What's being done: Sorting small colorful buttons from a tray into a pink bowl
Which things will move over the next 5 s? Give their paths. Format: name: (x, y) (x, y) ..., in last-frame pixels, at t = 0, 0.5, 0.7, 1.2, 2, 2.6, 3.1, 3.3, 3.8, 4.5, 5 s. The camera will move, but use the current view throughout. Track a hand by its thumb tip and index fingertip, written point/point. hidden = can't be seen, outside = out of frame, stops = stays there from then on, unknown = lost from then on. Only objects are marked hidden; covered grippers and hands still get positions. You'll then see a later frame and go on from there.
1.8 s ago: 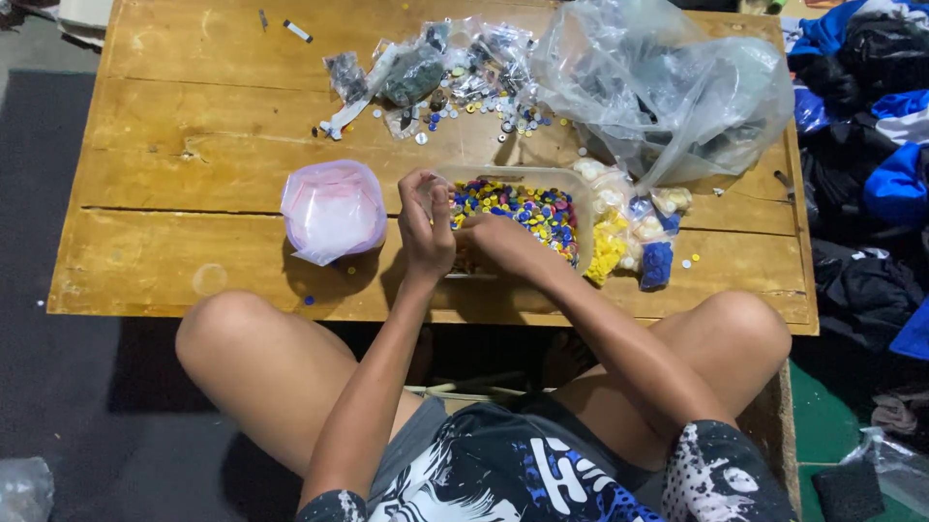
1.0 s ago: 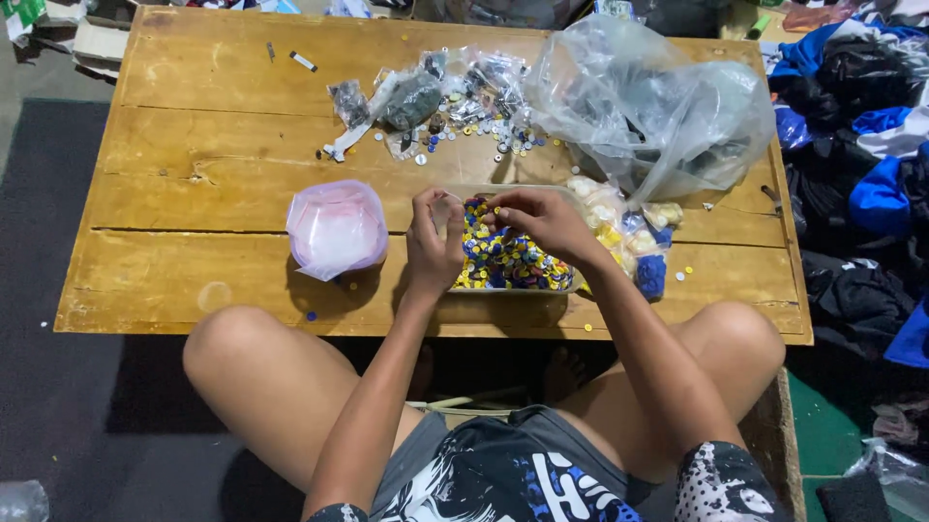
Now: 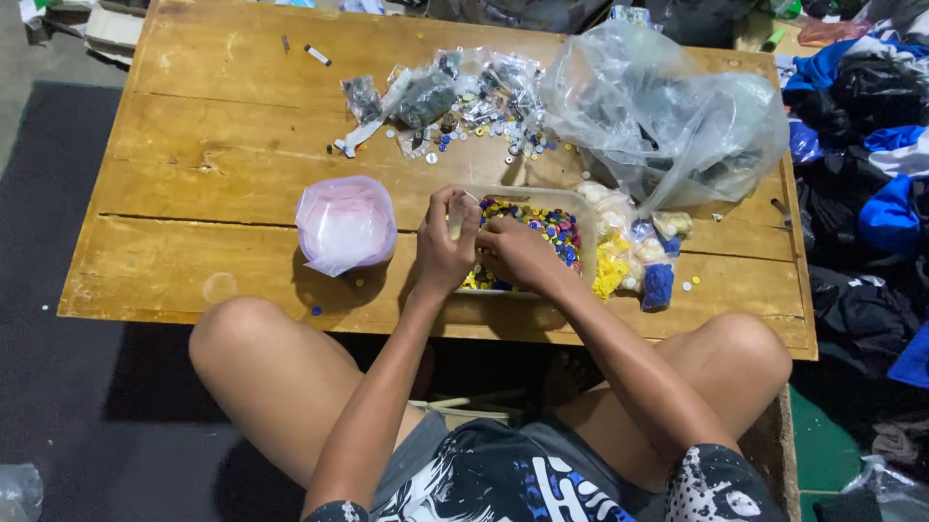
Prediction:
small clear plastic bag: (457, 215) (470, 217) (481, 222) (471, 218) (486, 227) (493, 229) (500, 221) (500, 205) (512, 213) (519, 244) (517, 248)
left hand: (477, 205)/(464, 189) (492, 214)/(475, 197) (505, 232)/(489, 203) (486, 209)/(477, 194) (493, 247)/(495, 208) (497, 248)/(497, 212) (508, 250)/(502, 197) (488, 234)/(477, 179) (494, 231)/(484, 184) (504, 261)/(512, 234) (502, 267)/(509, 244)
right hand: (484, 259)/(481, 250) (510, 213)/(503, 206) (507, 208)/(498, 194) (541, 259)/(533, 244) (537, 225)/(530, 222) (532, 223)/(516, 208) (518, 228)/(508, 221) (539, 216)/(526, 200) (537, 221)/(532, 215) (555, 243)/(527, 241) (548, 251)/(530, 254)

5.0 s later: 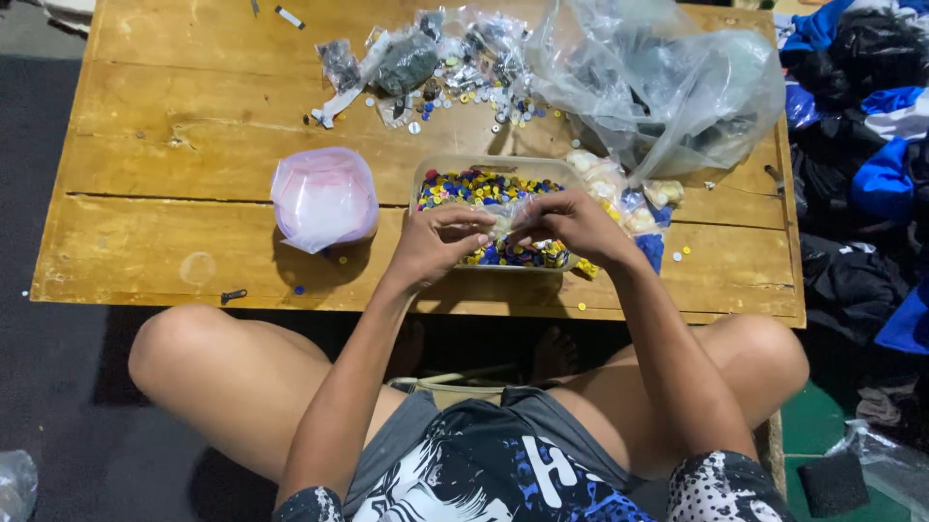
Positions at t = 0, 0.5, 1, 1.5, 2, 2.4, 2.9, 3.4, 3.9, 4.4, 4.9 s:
small clear plastic bag: (502, 220) (500, 212) (486, 215) (491, 209) (487, 207) (486, 207) (485, 201) (481, 206) (477, 212) (480, 218) (447, 189)
left hand: (487, 240)/(493, 216) (482, 228)/(490, 202) (481, 229)/(492, 193) (480, 220)/(479, 187) (474, 218)/(476, 188) (472, 216)/(471, 194) (475, 210)/(474, 193) (485, 221)/(478, 184) (487, 220)/(486, 199) (491, 235)/(483, 181) (475, 198)/(457, 165)
right hand: (534, 223)/(516, 226) (526, 214)/(505, 221) (522, 219)/(512, 234) (517, 221)/(508, 234) (508, 216)/(488, 217) (502, 221)/(482, 213) (501, 216)/(491, 204) (495, 209)/(497, 199) (497, 218)/(490, 209) (506, 233)/(499, 230) (522, 160)/(518, 154)

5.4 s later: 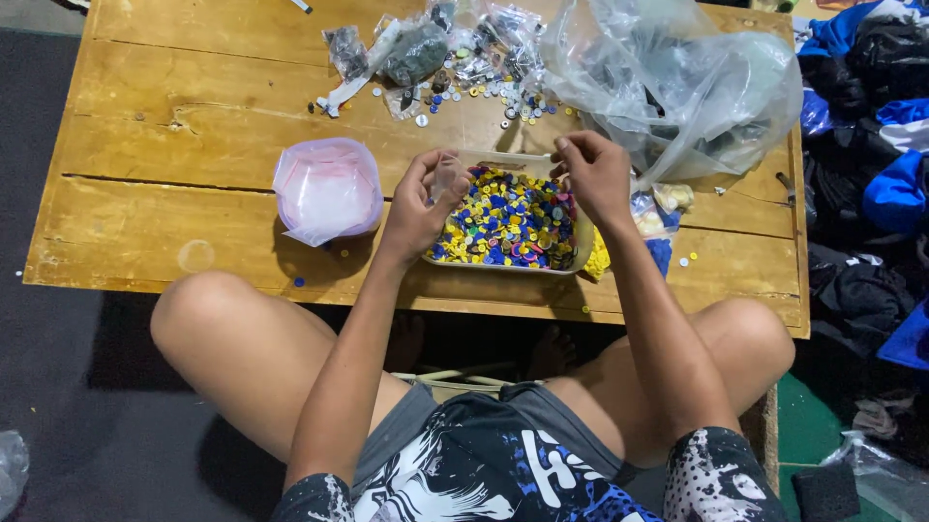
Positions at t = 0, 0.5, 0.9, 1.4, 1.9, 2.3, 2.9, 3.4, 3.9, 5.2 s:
small clear plastic bag: (447, 177) (428, 170) (413, 158) (395, 161) (394, 153) (397, 153) (425, 157) (480, 183) (481, 186) (480, 196)
left hand: (465, 177)/(452, 152) (437, 158)/(439, 143) (417, 150)/(419, 134) (403, 148)/(401, 130) (404, 146)/(402, 127) (408, 147)/(407, 127) (442, 150)/(437, 132) (510, 194)/(489, 161) (511, 174)/(495, 159) (505, 195)/(488, 178)
right hand: (562, 141)/(558, 141) (484, 231)/(476, 215) (476, 217)/(470, 191) (484, 223)/(487, 217) (426, 199)/(419, 181) (422, 201)/(420, 180) (420, 195)/(427, 205) (502, 170)/(501, 143) (499, 245)/(501, 197) (522, 203)/(513, 190)

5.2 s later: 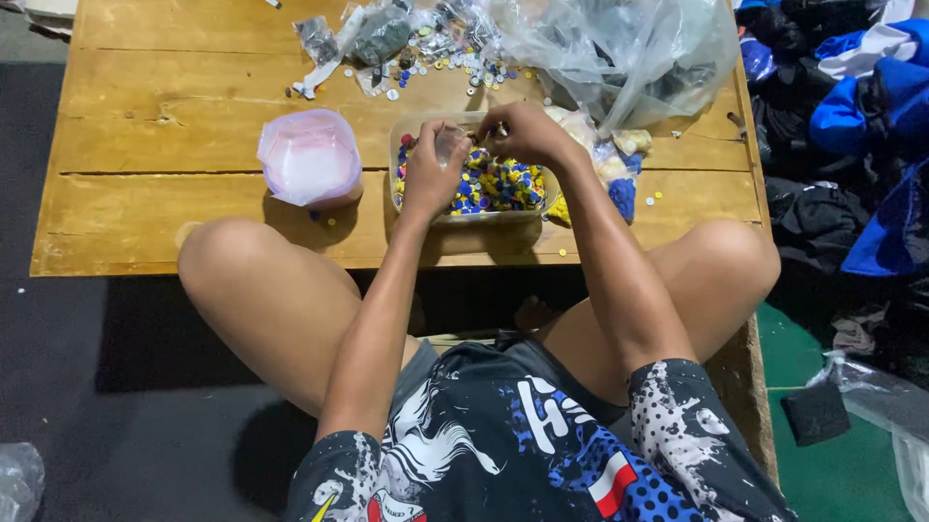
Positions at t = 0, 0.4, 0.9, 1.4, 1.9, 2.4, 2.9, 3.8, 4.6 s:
small clear plastic bag: (449, 145) (432, 134) (425, 116) (419, 108) (423, 115) (437, 126) (411, 111) (407, 109) (442, 132)
left hand: (471, 140)/(455, 129) (454, 129)/(437, 113) (444, 109)/(431, 95) (436, 103)/(425, 90) (440, 115)/(429, 97) (458, 131)/(446, 103) (433, 110)/(415, 89) (426, 103)/(413, 93) (467, 136)/(448, 119)
right hand: (489, 151)/(480, 141) (494, 154)/(498, 140) (489, 181)/(473, 168) (504, 160)/(491, 142) (483, 171)/(475, 159) (492, 147)/(476, 119) (449, 179)/(431, 146) (454, 202)/(450, 189) (465, 113)/(452, 102)

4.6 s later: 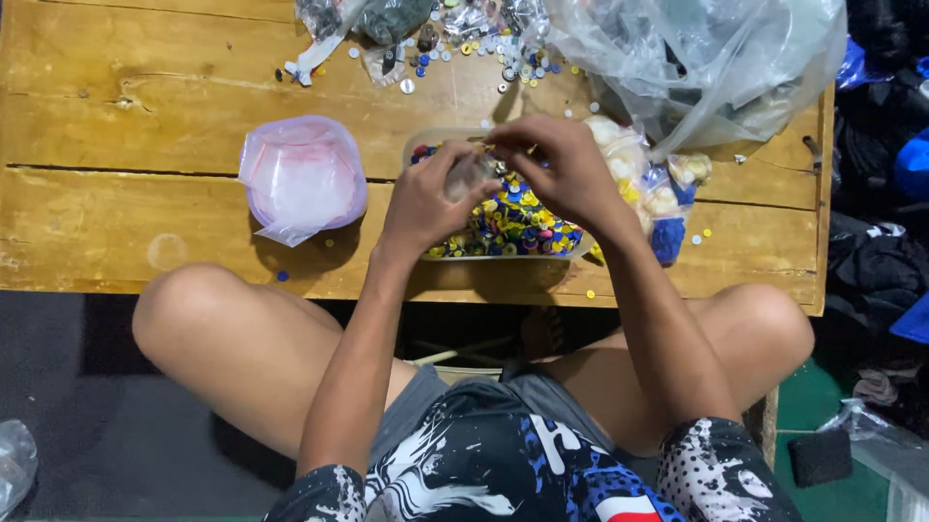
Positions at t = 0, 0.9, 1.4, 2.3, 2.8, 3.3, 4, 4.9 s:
small clear plastic bag: (469, 173) (459, 165) (462, 163) (445, 153) (448, 156) (457, 161) (472, 178) (464, 163)
left hand: (500, 183)/(477, 156) (491, 169)/(462, 143) (484, 161)/(471, 147) (468, 144)/(457, 131) (472, 152)/(461, 136) (485, 157)/(470, 139) (499, 182)/(488, 159) (492, 165)/(479, 147)
right hand: (500, 153)/(486, 138) (516, 143)/(520, 135) (503, 134)/(492, 129) (502, 193)/(488, 189) (492, 210)/(492, 196) (505, 182)/(498, 175) (525, 158)/(525, 144) (509, 207)/(506, 169)

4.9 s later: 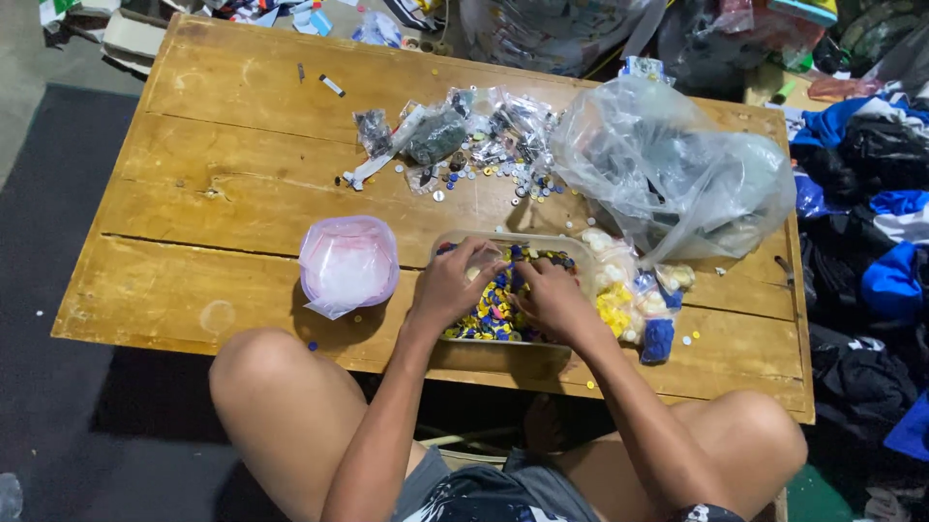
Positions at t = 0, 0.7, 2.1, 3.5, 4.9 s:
small clear plastic bag: (482, 262) (481, 260) (492, 291) (481, 280) (485, 280)
left hand: (505, 265)/(494, 250) (505, 258)/(495, 246) (511, 297)/(504, 277) (511, 279)/(496, 265) (504, 285)/(492, 271)
right hand: (518, 300)/(516, 267) (512, 285)/(506, 278) (488, 309)/(495, 266) (526, 282)/(522, 266) (523, 278)/(521, 267)

